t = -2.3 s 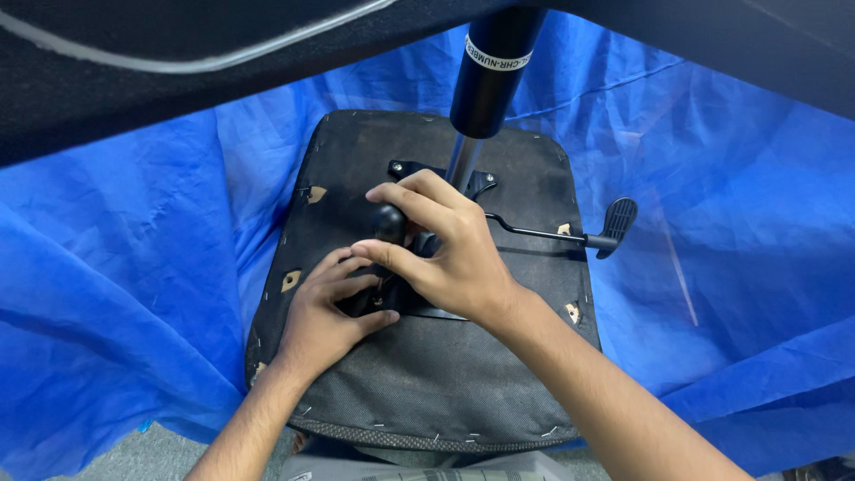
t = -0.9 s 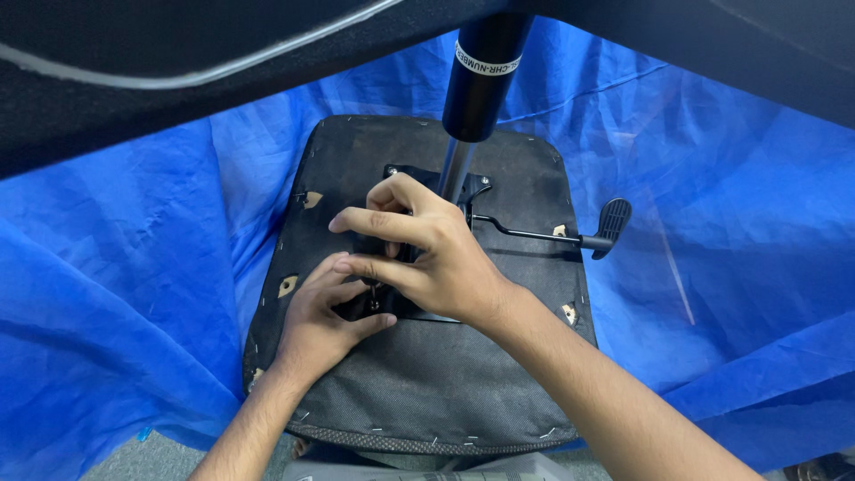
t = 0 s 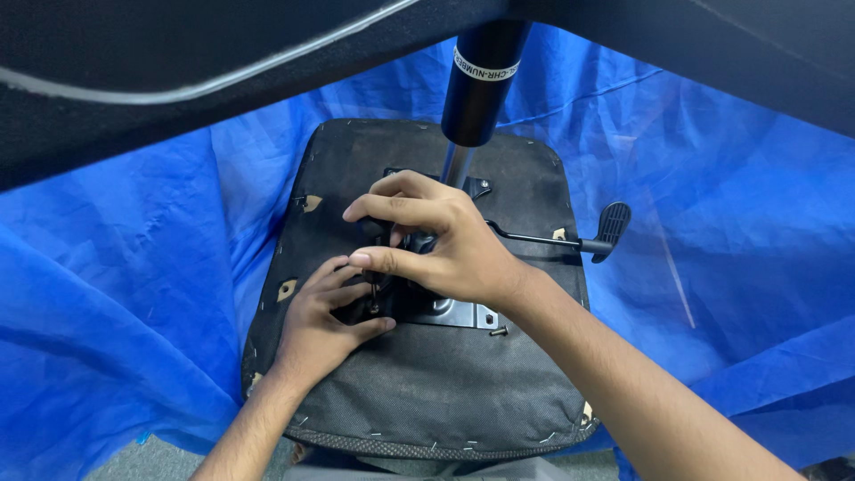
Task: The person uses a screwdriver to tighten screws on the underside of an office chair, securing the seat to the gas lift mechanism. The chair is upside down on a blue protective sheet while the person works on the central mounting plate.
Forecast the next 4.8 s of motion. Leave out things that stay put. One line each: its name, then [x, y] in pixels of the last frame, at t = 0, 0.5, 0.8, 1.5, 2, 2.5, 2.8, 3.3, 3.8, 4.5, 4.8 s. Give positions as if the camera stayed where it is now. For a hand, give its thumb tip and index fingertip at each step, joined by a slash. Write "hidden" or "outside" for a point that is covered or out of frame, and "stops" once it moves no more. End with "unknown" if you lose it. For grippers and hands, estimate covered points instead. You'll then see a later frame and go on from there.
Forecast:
right hand: [358, 267]/[347, 218] [354, 254]/[344, 210] [380, 245]/[347, 203] [359, 240]/[368, 201] [350, 247]/[362, 203] [348, 271]/[340, 222] [352, 260]/[370, 221] [352, 257]/[362, 208] [370, 257]/[347, 216] [355, 251]/[384, 203] [343, 252]/[359, 199]

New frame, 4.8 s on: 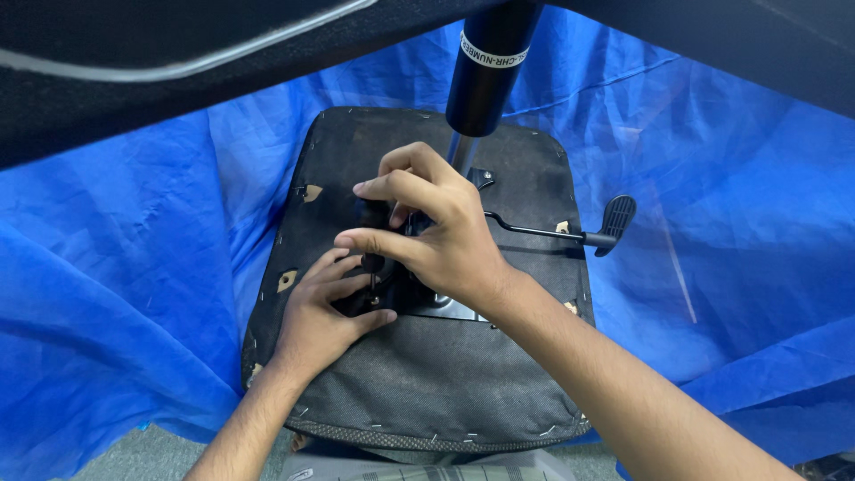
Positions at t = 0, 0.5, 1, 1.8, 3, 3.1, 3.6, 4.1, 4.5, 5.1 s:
right hand: [345, 246]/[360, 192] [374, 243]/[339, 199] [347, 256]/[351, 210] [361, 248]/[343, 199] [355, 250]/[343, 208] [360, 245]/[342, 203] [347, 253]/[338, 212] [345, 266]/[356, 216] [353, 232]/[372, 195] [369, 251]/[348, 199]

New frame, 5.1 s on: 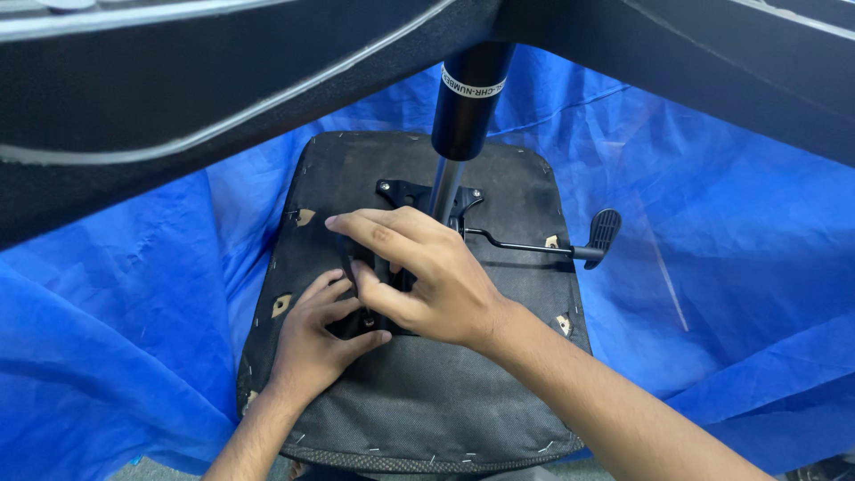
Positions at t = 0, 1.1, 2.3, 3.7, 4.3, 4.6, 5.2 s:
right hand: [359, 273]/[337, 223] [345, 263]/[340, 223] [337, 260]/[355, 217] [333, 270]/[349, 228] [343, 267]/[342, 216] [353, 270]/[331, 229] [332, 272]/[335, 235]

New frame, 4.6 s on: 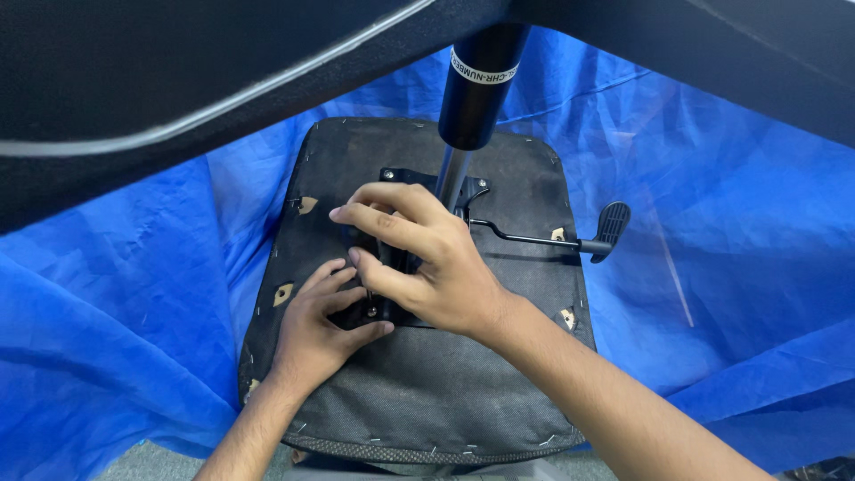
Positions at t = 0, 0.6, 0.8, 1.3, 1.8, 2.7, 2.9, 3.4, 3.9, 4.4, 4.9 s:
right hand: [357, 258]/[335, 216] [336, 260]/[339, 221] [344, 257]/[342, 216] [360, 252]/[346, 204] [340, 254]/[344, 214] [344, 248]/[350, 201] [353, 249]/[350, 197] [349, 266]/[346, 218] [331, 248]/[363, 205] [354, 239]/[347, 202] [336, 258]/[343, 217]

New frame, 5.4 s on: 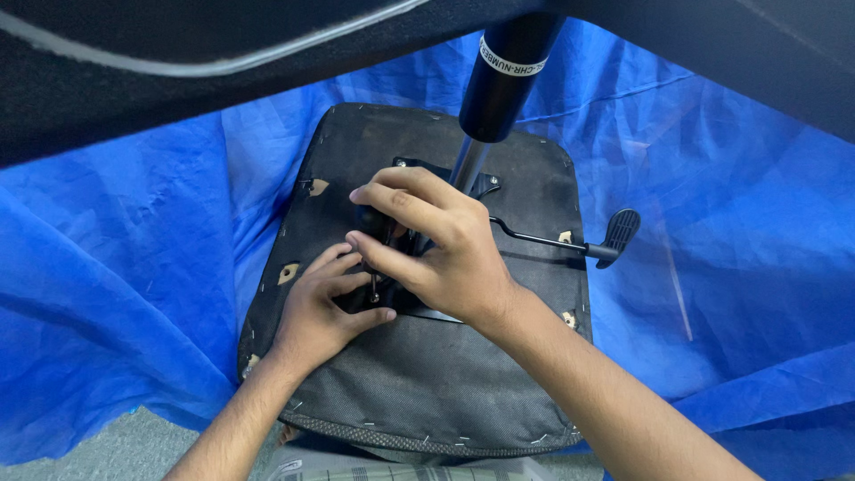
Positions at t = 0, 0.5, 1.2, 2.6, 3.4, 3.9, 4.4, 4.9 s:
right hand: [355, 238]/[355, 195] [376, 247]/[355, 190] [347, 246]/[363, 205] [360, 230]/[375, 188] [372, 243]/[358, 197] [353, 242]/[364, 191] [376, 243]/[358, 191] [343, 258]/[357, 212]

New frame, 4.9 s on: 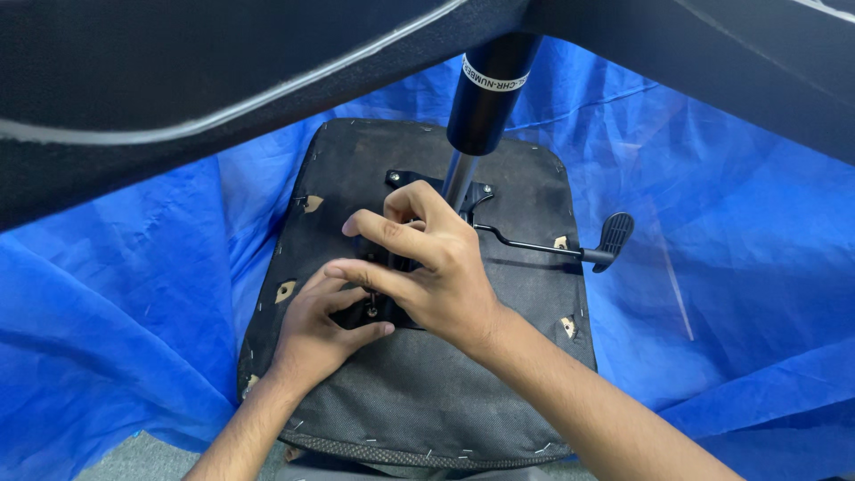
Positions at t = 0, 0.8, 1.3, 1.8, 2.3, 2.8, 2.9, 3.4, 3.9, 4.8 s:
right hand: [336, 274]/[349, 229] [352, 255]/[355, 203] [349, 262]/[356, 212] [348, 241]/[372, 205] [343, 246]/[367, 207] [360, 246]/[357, 208] [361, 248]/[355, 210] [338, 258]/[344, 221] [340, 256]/[356, 213] [340, 260]/[351, 223]

